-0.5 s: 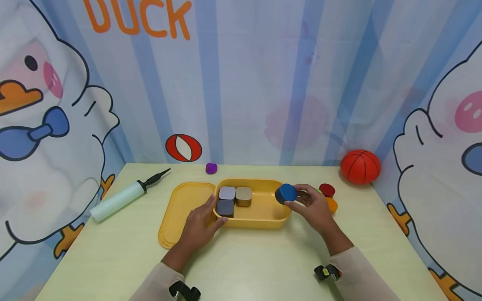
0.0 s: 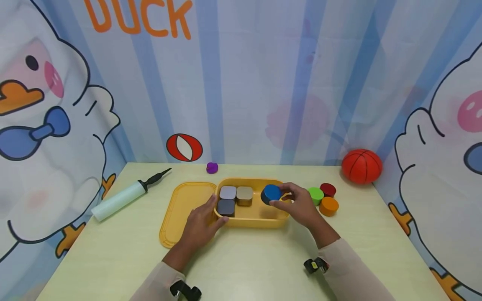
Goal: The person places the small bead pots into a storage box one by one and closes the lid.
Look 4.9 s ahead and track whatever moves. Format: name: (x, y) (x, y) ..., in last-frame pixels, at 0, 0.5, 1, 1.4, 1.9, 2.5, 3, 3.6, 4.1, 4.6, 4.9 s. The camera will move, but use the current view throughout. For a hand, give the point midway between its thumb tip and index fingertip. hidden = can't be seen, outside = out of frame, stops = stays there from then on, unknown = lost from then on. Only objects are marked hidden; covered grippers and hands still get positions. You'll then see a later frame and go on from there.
blue round bead pot: (271, 195) (260, 198) (256, 202) (253, 206) (250, 208) (245, 209) stops
right hand: (270, 192) (261, 196) (256, 199) (253, 202) (251, 205) (251, 205) (252, 203) (258, 199) (267, 192) (284, 191) (295, 191)

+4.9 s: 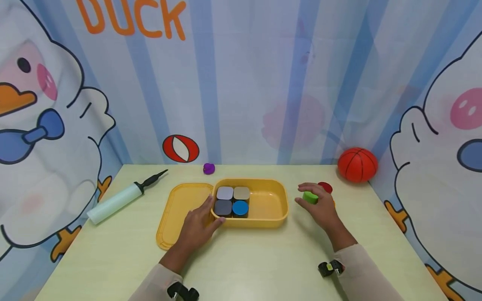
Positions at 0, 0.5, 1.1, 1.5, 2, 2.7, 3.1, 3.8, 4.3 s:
orange round bead pot: (325, 205) (325, 205) (325, 205) (325, 205) (325, 205) (326, 205) (327, 205) (329, 199) (323, 193)
right hand: (292, 191) (307, 195) (317, 195) (319, 197) (318, 199) (319, 201) (321, 199) (322, 193) (318, 190)

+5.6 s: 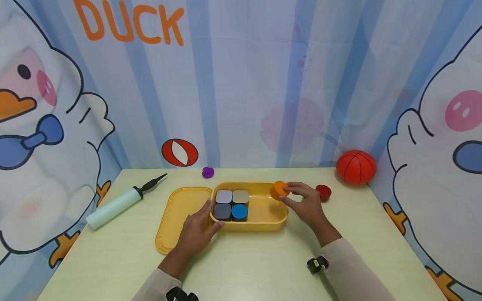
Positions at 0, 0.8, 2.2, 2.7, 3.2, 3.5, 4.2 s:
orange round bead pot: (279, 191) (264, 193) (257, 199) stops
right hand: (278, 189) (264, 191) (257, 197) (259, 197) (260, 193) (265, 191) (282, 189)

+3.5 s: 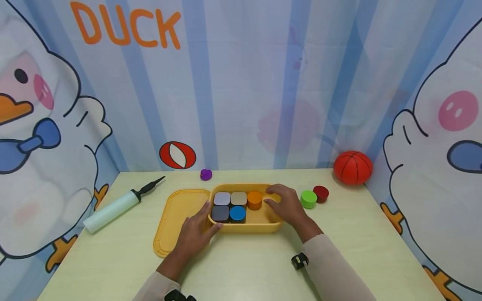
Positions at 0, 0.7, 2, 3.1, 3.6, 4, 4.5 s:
right hand: (263, 192) (280, 191) (300, 194) (303, 193) (303, 194) (300, 193) (295, 195)

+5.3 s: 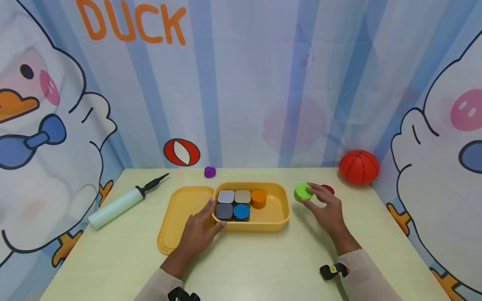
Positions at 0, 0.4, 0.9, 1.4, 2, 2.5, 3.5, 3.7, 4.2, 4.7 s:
green round bead pot: (303, 193) (293, 194) (281, 197) (269, 202) (264, 206) (262, 210) (258, 211) stops
right hand: (298, 191) (290, 192) (279, 196) (269, 199) (263, 203) (260, 205) (261, 206) (261, 205) (265, 199) (275, 196)

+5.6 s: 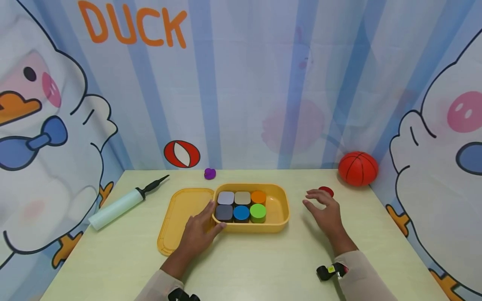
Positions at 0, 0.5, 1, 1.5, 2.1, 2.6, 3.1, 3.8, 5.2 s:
dark red round bead pot: (326, 192) (326, 192) (326, 192) (324, 195) (324, 196) (318, 193) (302, 195) (285, 196) (275, 207)
right hand: (299, 195) (311, 193) (316, 191) (316, 191) (317, 190) (312, 188) (300, 191) (282, 192) (271, 200)

